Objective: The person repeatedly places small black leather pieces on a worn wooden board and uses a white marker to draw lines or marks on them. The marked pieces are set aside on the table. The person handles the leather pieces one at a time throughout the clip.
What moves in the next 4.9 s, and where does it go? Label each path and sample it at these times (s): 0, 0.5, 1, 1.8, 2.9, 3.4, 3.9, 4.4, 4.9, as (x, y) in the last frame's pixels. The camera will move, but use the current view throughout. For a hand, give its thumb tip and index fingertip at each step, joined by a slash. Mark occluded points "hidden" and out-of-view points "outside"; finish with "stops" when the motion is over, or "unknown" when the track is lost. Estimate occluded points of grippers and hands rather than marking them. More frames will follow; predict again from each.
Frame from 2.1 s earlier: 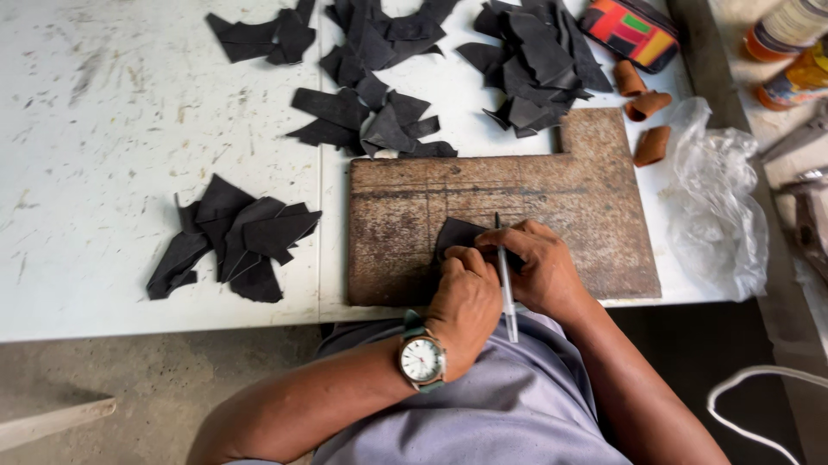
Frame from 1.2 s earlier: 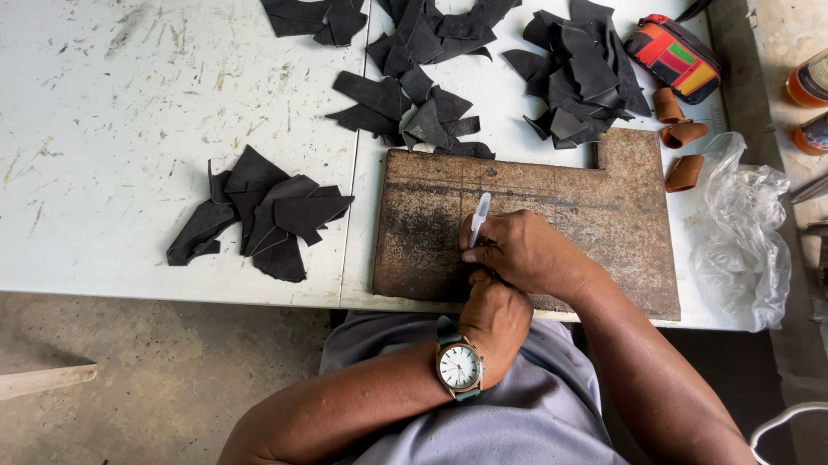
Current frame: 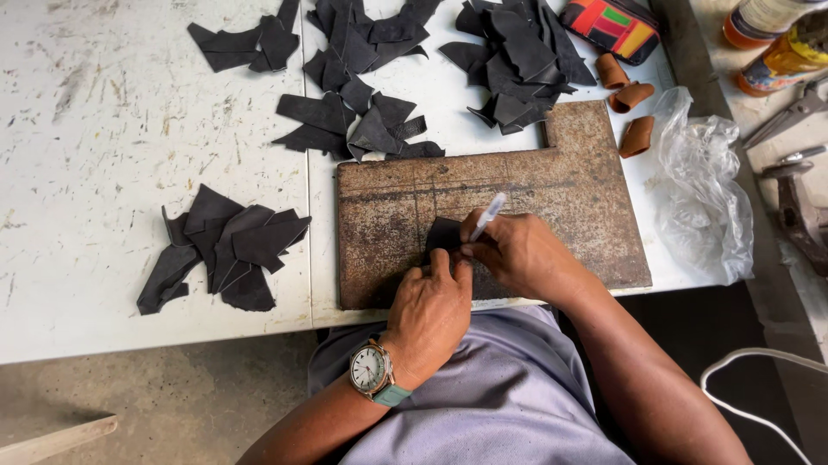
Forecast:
white marker pen: (484, 221) (493, 202) (460, 211) (436, 210) (485, 207) (485, 218) (495, 220) (467, 208) (472, 231)
black leather piece: (449, 238) (449, 238) (449, 238) (449, 238) (449, 238) (449, 238) (449, 238) (457, 240) (474, 253)
small brown template strip: hidden hidden hidden hidden (463, 251) (461, 250) (462, 252) (396, 233) (392, 227)
left hand: (454, 290)/(453, 277) (466, 298)/(452, 277) (472, 297)/(458, 275) (470, 300)/(456, 269) (453, 283)/(448, 274) (444, 269)/(451, 256) (434, 264)/(451, 256) (387, 247)/(381, 242) (382, 242)/(380, 236)
right hand: (467, 252)/(470, 236) (453, 238)/(457, 227) (439, 246)/(440, 236) (429, 253)/(430, 243) (468, 237)/(468, 234) (468, 244)/(471, 239) (477, 255)/(473, 244) (482, 218)/(467, 200) (486, 256)/(477, 222)

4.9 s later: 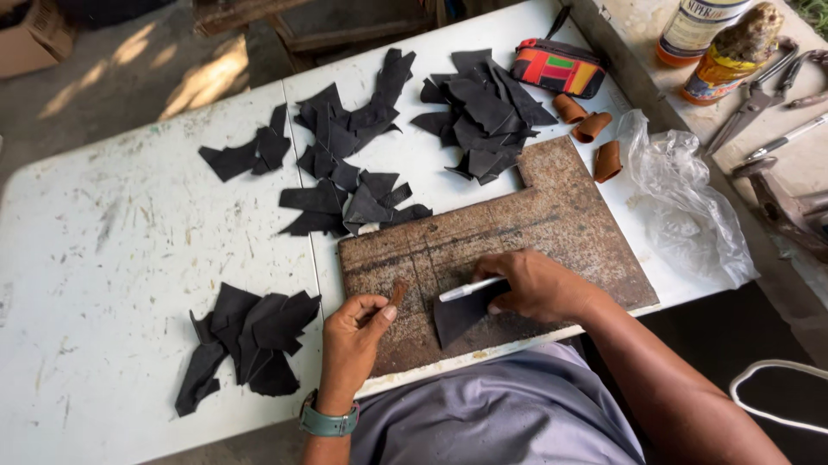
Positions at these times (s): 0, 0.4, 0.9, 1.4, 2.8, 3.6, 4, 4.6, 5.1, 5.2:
white marker pen: (471, 287) (493, 255) (588, 257) (541, 290) (541, 291) (543, 297) (534, 303) (543, 297) (578, 246) (588, 237)
black leather piece: (466, 310) (468, 302) (485, 301) (491, 296) (472, 309) (469, 305) (471, 308) (466, 314) (451, 315) (451, 315)
small brown template strip: (399, 294) (403, 303) (489, 294) (496, 303) (492, 303) (485, 312) (484, 315) (489, 312) (498, 310) (497, 311)
left hand: (392, 310)/(389, 304) (395, 315)/(393, 306) (476, 299)/(472, 292) (481, 306)/(476, 305) (470, 311)/(476, 305) (471, 327)/(469, 311) (468, 318)/(469, 308) (471, 311)/(466, 296) (488, 329)/(489, 317) (488, 341)/(483, 321)
right hand: (488, 308)/(474, 277) (494, 285)/(487, 275) (541, 245)/(534, 240) (510, 297)/(508, 272) (508, 295)/(505, 271) (511, 295)/(507, 277) (504, 310)/(502, 282) (511, 308)/(509, 279) (540, 246)/(526, 233) (539, 240)/(520, 229)

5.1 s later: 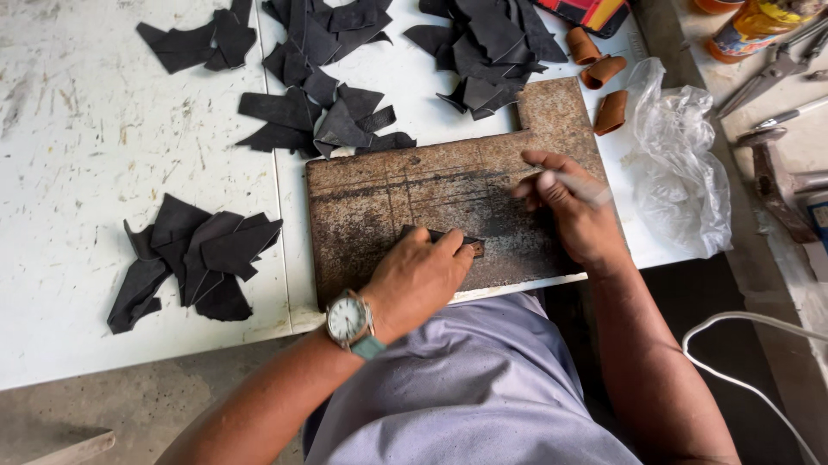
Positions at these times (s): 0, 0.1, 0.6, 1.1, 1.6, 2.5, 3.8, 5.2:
white marker pen: (573, 185) (588, 175) (447, 220) (440, 215) (463, 210) (443, 205) (497, 208) (509, 242)
left hand: (461, 267)/(463, 255) (460, 280)/(456, 258) (485, 316)/(480, 304) (483, 318)/(480, 312) (481, 308)/(470, 277) (479, 299)/(470, 265) (461, 285)/(461, 258) (439, 251)/(464, 246)
right hand: (531, 181)/(518, 165) (532, 173)/(512, 159) (434, 255)/(435, 244) (429, 255)/(431, 239) (441, 243)/(445, 231) (434, 243)/(438, 233) (483, 239)/(485, 229) (467, 264)/(471, 253)

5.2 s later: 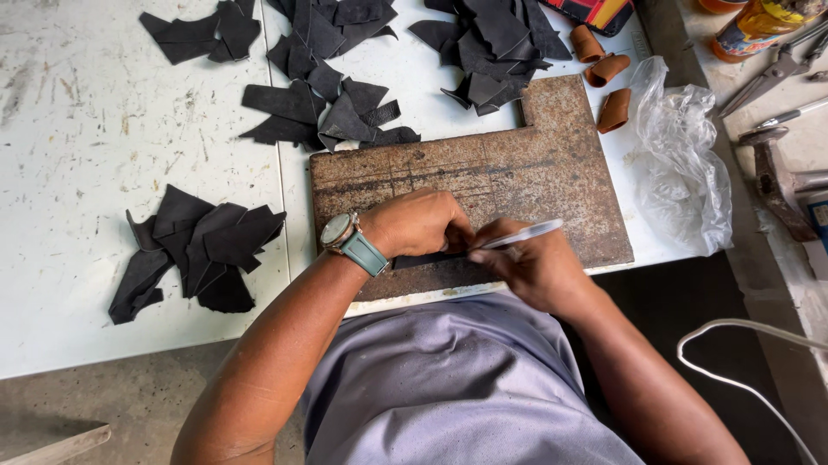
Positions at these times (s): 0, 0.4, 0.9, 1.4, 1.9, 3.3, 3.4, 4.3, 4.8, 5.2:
white marker pen: (517, 236) (496, 246) (495, 244) (555, 218) (614, 184) (537, 269) (547, 265) (522, 286) (513, 293) (485, 300)
black leather piece: (427, 258) (427, 258) (427, 258) (427, 258) (427, 258) (474, 247) (482, 242) (477, 257) (473, 262) (456, 265)
small brown template strip: hidden hidden hidden (479, 247) (417, 198) (432, 225) (428, 225) (436, 222) (459, 245) (460, 246)
left hand: (446, 245)/(472, 240) (443, 240)/(469, 240) (443, 245)/(468, 242) (460, 261)/(476, 242) (409, 211)/(404, 207) (426, 247)/(410, 215) (440, 253)/(415, 219) (433, 235)/(422, 225) (453, 255)/(444, 243) (452, 258)/(444, 245)
right hand: (475, 257)/(480, 247) (461, 261)/(463, 249) (464, 266)/(463, 254) (520, 247)/(521, 233) (582, 212)/(570, 199) (522, 278)/(524, 250) (526, 273)/(533, 246) (528, 285)/(529, 255) (517, 297)/(517, 263) (496, 304)/(490, 256)

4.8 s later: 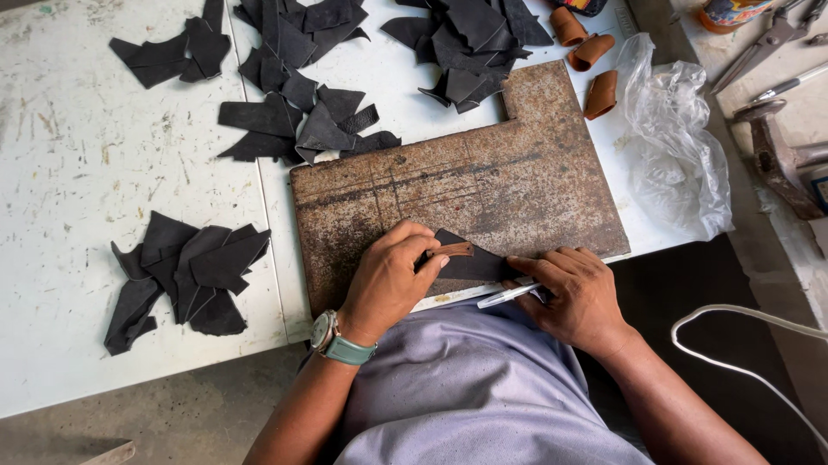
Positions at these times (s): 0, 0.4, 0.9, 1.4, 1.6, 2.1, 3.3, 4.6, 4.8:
white marker pen: (511, 293) (482, 304) (474, 298) (470, 302) (471, 299) (473, 300) (443, 222) (455, 210) (469, 205)
black leather piece: (470, 262) (440, 265) stops
left hand: (446, 260)/(435, 248) (445, 263)/(436, 249) (433, 253)/(427, 246) (433, 253)/(427, 251) (431, 251)/(426, 249) (439, 256)/(447, 237) (495, 300)/(488, 297) (488, 296)/(484, 288) (478, 286)/(468, 259)
right hand: (516, 297)/(514, 262) (494, 306)/(484, 258) (490, 305)/(475, 253) (490, 309)/(472, 257) (491, 309)/(473, 256) (493, 307)/(476, 257) (431, 254)/(431, 244) (439, 245)/(443, 232) (453, 240)/(456, 229)

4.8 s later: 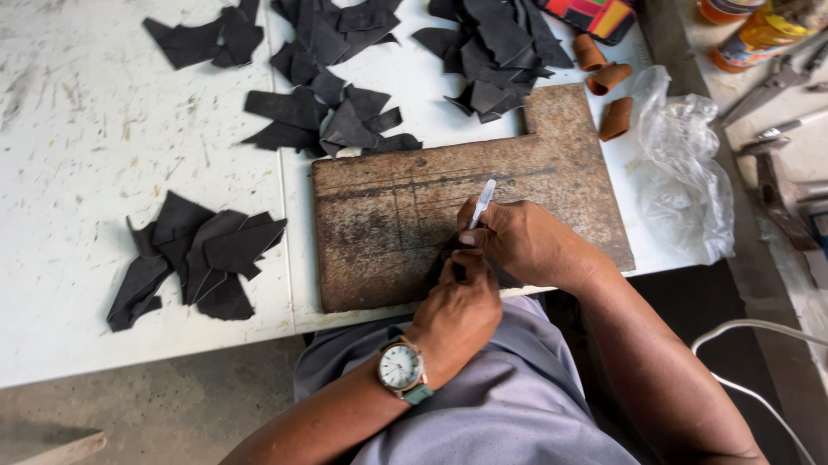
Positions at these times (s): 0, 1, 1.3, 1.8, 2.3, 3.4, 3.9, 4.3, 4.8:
white marker pen: (480, 208) (457, 211) (462, 206) (481, 205) (510, 222) (499, 248) (513, 240) (492, 249) (516, 242)
left hand: (481, 288)/(473, 262) (476, 291)/(469, 271) (477, 291)/(468, 272) (473, 292)/(466, 267) (455, 269)/(470, 254) (446, 246)/(462, 250) (445, 245)/(471, 250) (453, 251)/(463, 255) (445, 247)/(463, 251)
right hand: (463, 241)/(466, 230) (443, 241)/(450, 233) (444, 240)/(449, 230) (463, 237)/(467, 230) (494, 251)/(494, 236) (468, 263)/(469, 257) (490, 259)/(485, 250) (462, 264)/(463, 256) (497, 258)/(494, 249)

